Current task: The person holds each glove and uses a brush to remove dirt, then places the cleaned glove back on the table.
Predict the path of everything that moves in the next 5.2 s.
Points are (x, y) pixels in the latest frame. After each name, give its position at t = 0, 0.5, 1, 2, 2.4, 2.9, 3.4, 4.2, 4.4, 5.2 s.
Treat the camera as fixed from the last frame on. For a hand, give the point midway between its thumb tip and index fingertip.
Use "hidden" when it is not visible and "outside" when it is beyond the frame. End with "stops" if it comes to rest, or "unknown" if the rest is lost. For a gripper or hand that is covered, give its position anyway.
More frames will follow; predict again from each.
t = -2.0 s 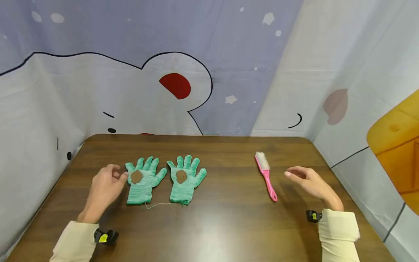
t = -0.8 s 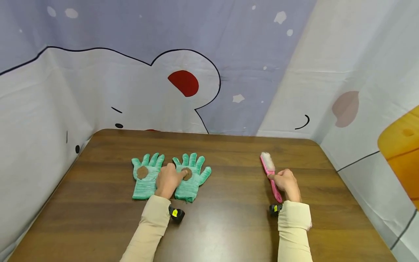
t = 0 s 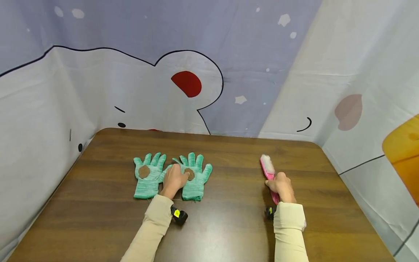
green knit glove: (194, 177) (195, 177) (197, 176) (207, 166) (209, 164) (207, 163) (207, 162) (208, 162) (209, 163) (199, 157)
pink cleaning brush: (270, 176) (263, 170) (259, 160) (226, 171) (223, 172) (223, 170) (227, 168) (228, 170) (229, 169) (243, 164)
left hand: (187, 174) (189, 168) (189, 168) (205, 152) (210, 153) (207, 154) (207, 152) (205, 152) (205, 152) (190, 149)
right hand: (269, 183) (260, 174) (254, 158) (218, 156) (215, 154) (215, 153) (218, 151) (220, 152) (221, 151) (238, 145)

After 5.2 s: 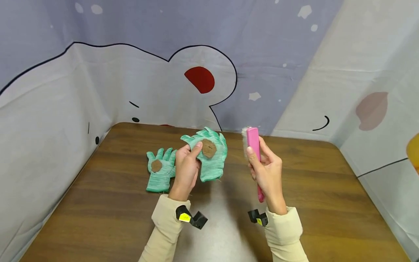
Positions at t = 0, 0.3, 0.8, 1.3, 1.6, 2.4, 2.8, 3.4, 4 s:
green knit glove: (211, 154) (218, 155) (219, 158) (215, 159) (216, 158) (217, 158) (219, 160) (207, 158) (197, 152)
pink cleaning brush: (256, 162) (246, 166) (234, 169) (232, 169) (235, 169) (240, 167) (232, 170) (228, 172) (227, 172)
left hand: (202, 145) (213, 147) (220, 148) (213, 146) (212, 146) (214, 149) (218, 151) (204, 143) (190, 142)
right hand: (251, 142) (241, 147) (227, 153) (224, 152) (226, 151) (231, 151) (223, 154) (218, 156) (216, 158)

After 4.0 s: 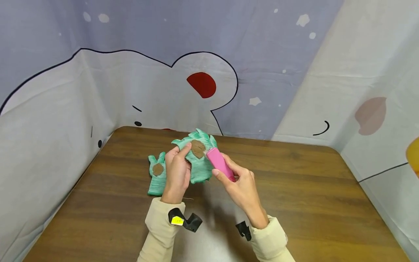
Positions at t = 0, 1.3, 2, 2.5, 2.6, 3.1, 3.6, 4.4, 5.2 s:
green knit glove: (199, 156) (202, 159) (202, 157) (217, 165) (216, 164) (209, 158) (218, 162) (217, 160) (213, 162)
pink cleaning brush: (228, 175) (225, 176) (234, 173) (233, 174) (233, 174) (233, 175) (238, 172) (232, 173) (233, 174)
left hand: (192, 145) (198, 149) (197, 148) (221, 151) (217, 151) (206, 147) (218, 153) (217, 147) (211, 148)
right hand: (217, 161) (215, 162) (221, 160) (226, 155) (225, 155) (223, 157) (231, 154) (224, 156) (224, 157)

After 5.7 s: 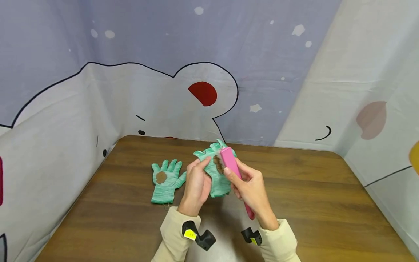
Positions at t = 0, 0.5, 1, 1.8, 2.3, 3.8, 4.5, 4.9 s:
left hand: (213, 154) (214, 154) (209, 154) (203, 155) (197, 155) (212, 157) (209, 158) (214, 158)

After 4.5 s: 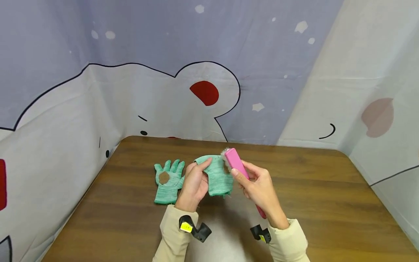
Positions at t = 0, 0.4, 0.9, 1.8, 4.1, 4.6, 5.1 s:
green knit glove: (217, 173) (221, 175) (219, 174) (218, 171) hidden (212, 175) (207, 167)
right hand: (233, 166) (234, 164) (234, 165) (237, 167) (229, 170) (226, 172) (228, 170)

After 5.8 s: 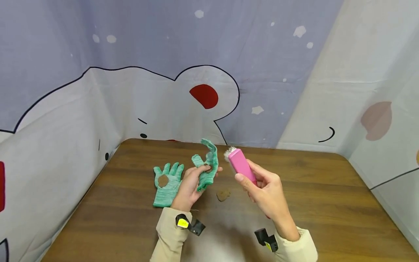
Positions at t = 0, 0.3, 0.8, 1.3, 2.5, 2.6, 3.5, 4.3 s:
green knit glove: (209, 167) (214, 170) (219, 171) (220, 173) (221, 170) (221, 171) (219, 168) (219, 166)
pink cleaning brush: (251, 183) (250, 183) (240, 186) (238, 185) (247, 179) (249, 179) (240, 183) (244, 181)
left hand: (213, 164) (211, 167) (216, 166) (217, 159) (215, 156) (216, 157) (220, 156) (214, 153)
right hand: (240, 168) (237, 170) (227, 172) (227, 169) (237, 165) (239, 164) (229, 170) (234, 166)

